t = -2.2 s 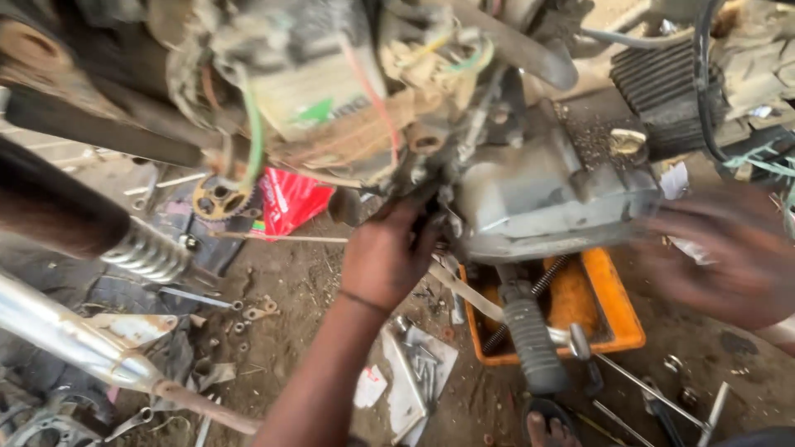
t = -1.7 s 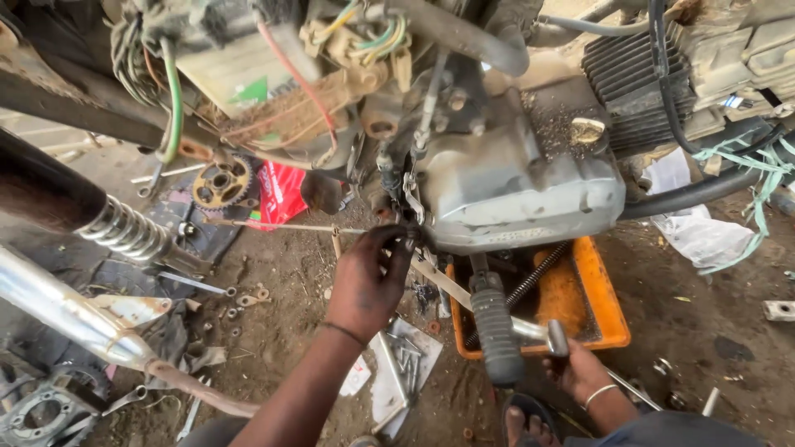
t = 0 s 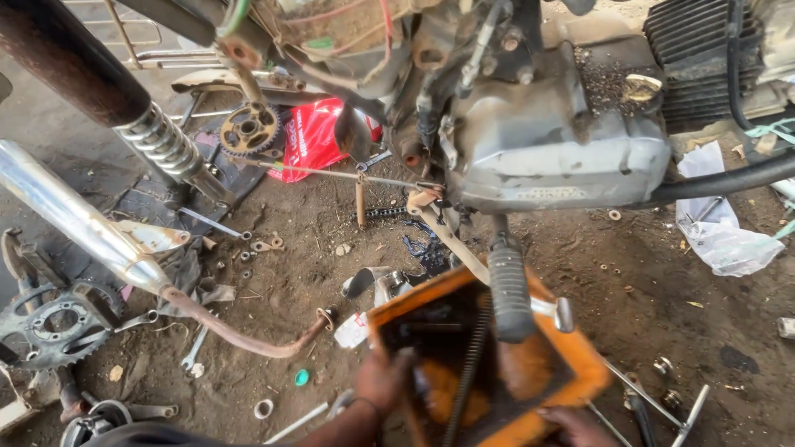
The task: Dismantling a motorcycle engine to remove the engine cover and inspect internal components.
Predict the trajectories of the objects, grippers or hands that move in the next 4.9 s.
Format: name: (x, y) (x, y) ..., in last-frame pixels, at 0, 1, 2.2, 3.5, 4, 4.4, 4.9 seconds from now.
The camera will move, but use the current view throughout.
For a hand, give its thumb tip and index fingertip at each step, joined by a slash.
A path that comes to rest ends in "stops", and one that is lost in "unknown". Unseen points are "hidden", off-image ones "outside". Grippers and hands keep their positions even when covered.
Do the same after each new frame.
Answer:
orange plastic oil tray: (482, 363) (374, 266) (368, 249) (372, 257) (376, 260) (375, 263) (374, 268)
left hand: (406, 359)/(388, 361) (306, 234)/(303, 231) (340, 182)/(338, 174) (319, 204)/(316, 197) (321, 209)/(317, 207) (317, 217)/(312, 214) (310, 230)/(306, 226)

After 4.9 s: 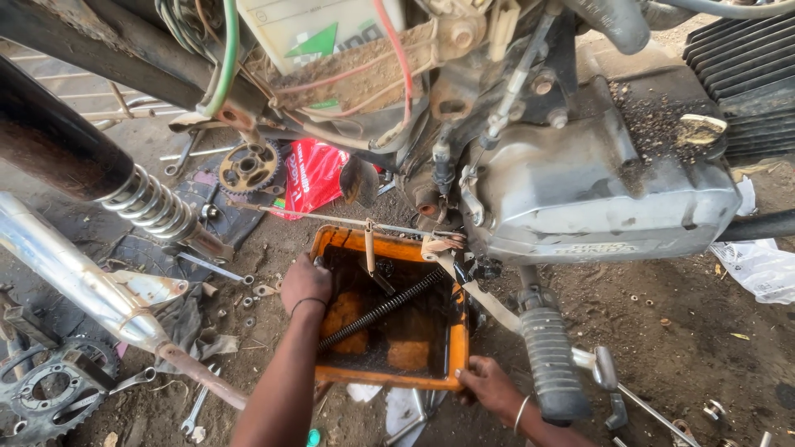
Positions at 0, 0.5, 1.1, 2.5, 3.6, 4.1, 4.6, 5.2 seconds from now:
orange plastic oil tray: (388, 308) (392, 373) (527, 412) (549, 311) stops
left hand: (316, 269)/(310, 264) (295, 359)/(286, 364) (425, 399)/(413, 402) (418, 374)/(404, 372) (446, 193)/(427, 203) (448, 201)/(431, 210) (450, 197)/(435, 211) (439, 189)/(433, 199)
right hand: (458, 373)/(456, 378) (490, 406)/(485, 394) (651, 446)/(642, 438) (660, 364)/(671, 349) (676, 136)/(633, 165) (669, 148)/(638, 165) (666, 148)/(634, 178) (657, 160)/(629, 178)

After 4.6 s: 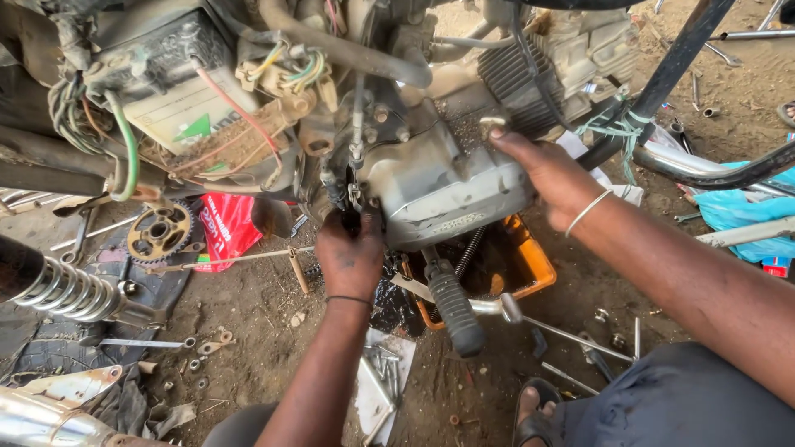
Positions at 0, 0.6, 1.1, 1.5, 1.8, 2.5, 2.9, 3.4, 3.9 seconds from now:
oil filler cap with dipstick: (493, 125) (493, 125) (493, 125) (493, 125) (493, 125) (493, 125) (490, 133) (486, 143) (481, 152)
left hand: (369, 207)/(362, 220) (359, 203)/(357, 211) (343, 207)/(338, 202) (336, 214)/(336, 202) (332, 212)/(331, 204) (341, 215)/(328, 206) (353, 205)/(336, 193) (433, 190)/(412, 176) (490, 130)/(489, 123)
right hand: (494, 138)/(491, 158) (493, 146)/(488, 159) (439, 195)/(426, 172) (367, 190)/(342, 199) (348, 196)/(338, 194) (519, 210)/(515, 186) (497, 137)/(466, 111) (536, 160)/(533, 148) (639, 379)/(616, 351)

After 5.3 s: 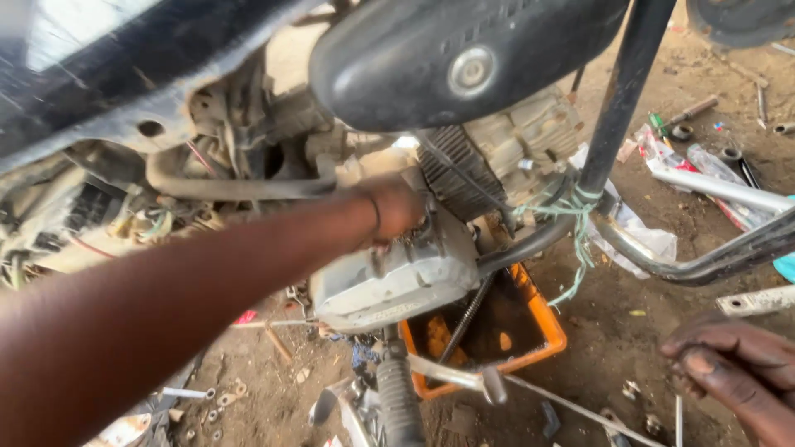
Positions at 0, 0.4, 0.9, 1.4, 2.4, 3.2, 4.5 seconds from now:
left hand: (404, 232)/(393, 224) (397, 210)/(400, 192) (393, 209)/(402, 196) (408, 225)/(412, 194) (405, 228)/(405, 203) (428, 214)/(398, 184) outside/(329, 432)
right hand: (698, 360)/(682, 349) (692, 362)/(674, 353) (675, 369)/(662, 356) (670, 392)/(652, 380) (715, 369)/(697, 352) (690, 380)/(672, 370) (658, 384)/(637, 358)

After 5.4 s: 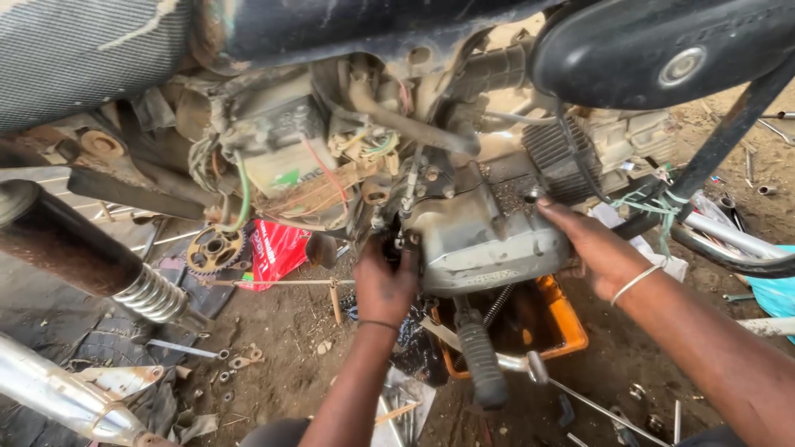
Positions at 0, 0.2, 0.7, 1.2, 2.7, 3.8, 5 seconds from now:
silver engine cover: (487, 241) (487, 241) (483, 237) (490, 239) (496, 256) (493, 263) (673, 444)
left hand: (409, 246)/(394, 236) (411, 244)/(396, 229) (415, 250)/(406, 251) (418, 252)/(407, 257) (418, 288)/(437, 276) (405, 303)/(424, 299) outside/(516, 407)
right hand: (542, 204)/(537, 209) (538, 197)/(533, 212) (532, 191)/(524, 205) (536, 190)/(533, 195) (541, 200)/(566, 203) (536, 205)/(535, 216) outside/(785, 420)

